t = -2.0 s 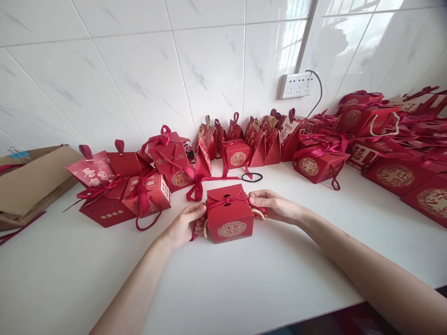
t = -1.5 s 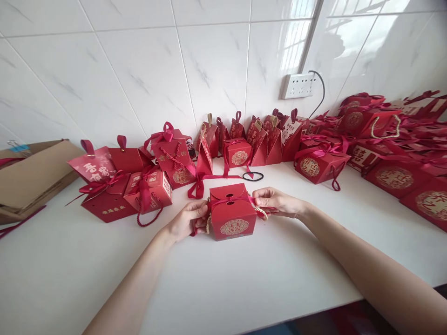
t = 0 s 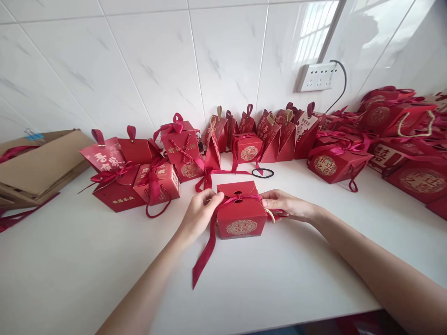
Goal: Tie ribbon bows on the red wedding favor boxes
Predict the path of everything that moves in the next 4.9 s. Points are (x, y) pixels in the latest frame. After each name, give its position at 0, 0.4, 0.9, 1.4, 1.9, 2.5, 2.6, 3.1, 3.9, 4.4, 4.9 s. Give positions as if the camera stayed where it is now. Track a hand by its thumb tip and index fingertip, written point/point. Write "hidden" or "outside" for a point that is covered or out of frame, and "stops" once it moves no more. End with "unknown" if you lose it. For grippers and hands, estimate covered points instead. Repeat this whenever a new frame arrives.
red favor box with gold emblem: (240, 211) (241, 212) (240, 214) (240, 214) (242, 217) (243, 219) (242, 218) (241, 223) (216, 291) (221, 294) (222, 318)
crimson satin ribbon: (237, 197) (238, 198) (238, 200) (238, 200) (237, 203) (238, 204) (238, 204) (239, 210) (215, 267) (214, 267) (208, 273)
left hand: (222, 193)/(215, 206) (218, 191)/(206, 205) (218, 192)/(210, 210) (220, 192)/(214, 213) (220, 218)/(202, 222) (216, 217)/(208, 223) (214, 214)/(205, 221) (211, 210)/(209, 210) (187, 277)/(182, 284) (204, 275)/(203, 277) (196, 275)/(202, 270)
right hand: (259, 204)/(264, 214) (259, 204)/(266, 214) (259, 205)/(265, 215) (260, 207)/(265, 216) (267, 203)/(270, 213) (268, 207)/(269, 215) (269, 208)/(268, 214) (270, 213)/(271, 220) (246, 284)/(265, 292) (209, 255)/(216, 265) (218, 271)/(218, 293)

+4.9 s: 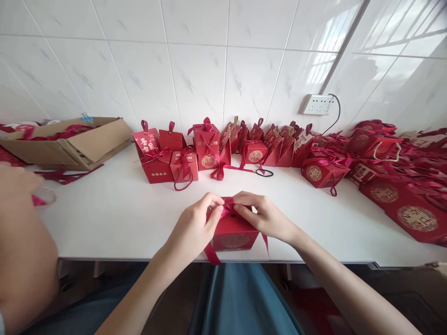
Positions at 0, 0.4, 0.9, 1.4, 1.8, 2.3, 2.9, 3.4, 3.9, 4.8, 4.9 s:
red favor box with gold emblem: (234, 228) (234, 227) (234, 230) (231, 231) (232, 229) (232, 230) (230, 231) (235, 232) (247, 207) (250, 198) (251, 197)
crimson satin ribbon: (228, 207) (232, 204) (231, 206) (229, 205) (225, 206) (221, 210) (222, 208) (232, 205) (245, 185) (248, 181) (249, 180)
left hand: (221, 206)/(223, 208) (231, 199)/(230, 206) (228, 197)/(226, 206) (224, 196)/(223, 205) (219, 207)/(217, 205) (209, 211)/(220, 210) (227, 191)/(230, 194) (231, 206)/(233, 210) (246, 180)/(245, 189) stops
right hand: (234, 205)/(233, 218) (234, 203)/(229, 212) (230, 210)/(235, 213) (234, 205)/(233, 207) (231, 204)/(228, 206) (229, 205)/(224, 208) (231, 210)/(228, 218) (238, 203)/(235, 206) (247, 180)/(247, 183) (251, 185)/(251, 186) (252, 184)/(252, 186)

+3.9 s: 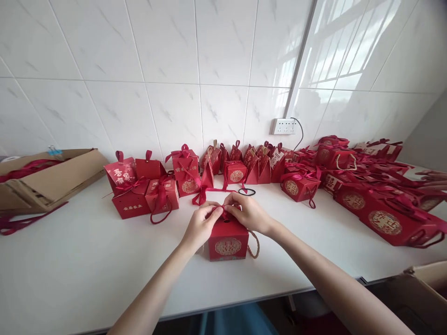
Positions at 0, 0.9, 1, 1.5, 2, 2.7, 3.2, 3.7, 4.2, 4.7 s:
red favor box with gold emblem: (228, 237) (231, 227) (232, 226) (231, 227) (233, 228) (204, 255) (210, 258) (217, 262) (223, 259) (222, 258)
crimson satin ribbon: (224, 212) (228, 208) (229, 207) (229, 210) (230, 211) (199, 243) (205, 244) (212, 245) (221, 247) (219, 247)
left hand: (224, 207)/(225, 217) (224, 204)/(227, 218) (224, 203)/(226, 218) (222, 204)/(223, 220) (222, 208)/(224, 216) (185, 255)/(190, 252) unknown
right hand: (226, 207)/(226, 209) (231, 211)/(231, 212) (231, 210)/(232, 213) (236, 208)/(234, 211) (238, 209)/(235, 212) unknown

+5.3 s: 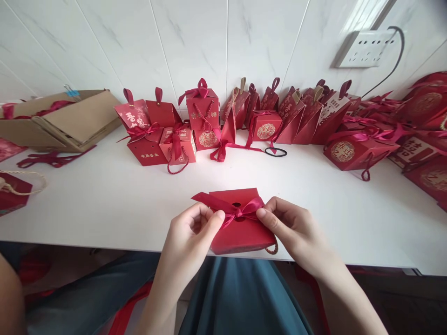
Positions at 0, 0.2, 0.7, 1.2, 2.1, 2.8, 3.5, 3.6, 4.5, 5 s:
red favor box with gold emblem: (241, 222) (243, 222) (245, 222) (246, 221) (231, 214) (230, 216) (232, 214) (232, 213) (227, 214) (233, 215)
crimson satin ribbon: (239, 211) (241, 211) (242, 212) (242, 215) (227, 198) (226, 202) (227, 204) (231, 202) (235, 210) (240, 211)
left hand: (222, 210)/(212, 231) (221, 207)/(213, 228) (220, 211)/(211, 231) (218, 213)/(207, 231) (186, 198)/(180, 185) (199, 221)/(195, 215) (225, 249)/(235, 249) (217, 222)/(230, 218) (220, 206)/(234, 203) (229, 200)/(239, 198)
right hand: (255, 206)/(265, 227) (263, 203)/(269, 223) (267, 209)/(276, 224) (268, 210)/(279, 225) (329, 203)/(294, 215) (264, 216)/(257, 216) (244, 247)/(232, 252) (244, 248)/(230, 252) (261, 237)/(253, 236) (264, 236)/(255, 245)

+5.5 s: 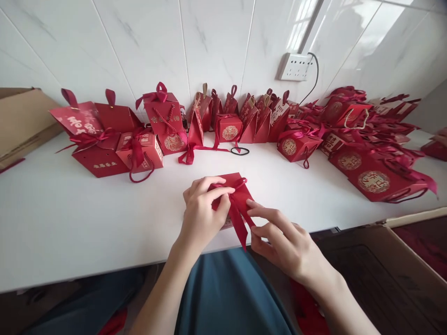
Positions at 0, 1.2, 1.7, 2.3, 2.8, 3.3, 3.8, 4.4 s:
red favor box with gold emblem: (229, 200) (223, 203) (231, 206) stops
crimson satin ribbon: (235, 200) (220, 189) (227, 192) (229, 195) (227, 195) (230, 196) (225, 196) (226, 197)
left hand: (224, 192)/(235, 192) (214, 184)/(210, 182) (221, 180)/(215, 188) (217, 186)/(217, 187) (214, 185)/(212, 193) (211, 192)/(213, 191) (207, 185)/(195, 198) (208, 192)/(199, 217)
right hand: (258, 229)/(258, 240) (242, 176)/(247, 189) (240, 178)/(245, 189) (242, 182)/(249, 195) (244, 179)/(251, 196) (244, 179)/(253, 196) (242, 180)/(251, 195) (246, 180)/(250, 198)

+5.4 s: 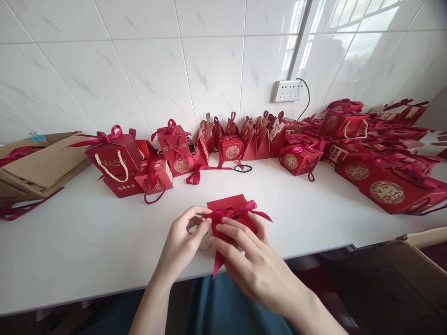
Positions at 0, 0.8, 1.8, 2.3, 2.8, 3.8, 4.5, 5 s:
red favor box with gold emblem: (230, 221) (230, 229) (228, 231) (232, 232) (233, 232) (228, 232) (232, 231) (233, 229)
left hand: (211, 217)/(209, 217) (222, 212)/(223, 228) (209, 215)/(208, 218) (218, 219)/(226, 214) (225, 221)/(235, 219) (210, 213)/(211, 204) (206, 218)/(201, 242) (209, 215)/(203, 237)
right hand: (233, 254)/(213, 243) (245, 238)/(233, 233) (246, 240)/(235, 238) (246, 266)/(236, 265) (262, 219)/(258, 211) (264, 202)/(262, 215) (246, 200)/(256, 220) (251, 203)/(259, 219)

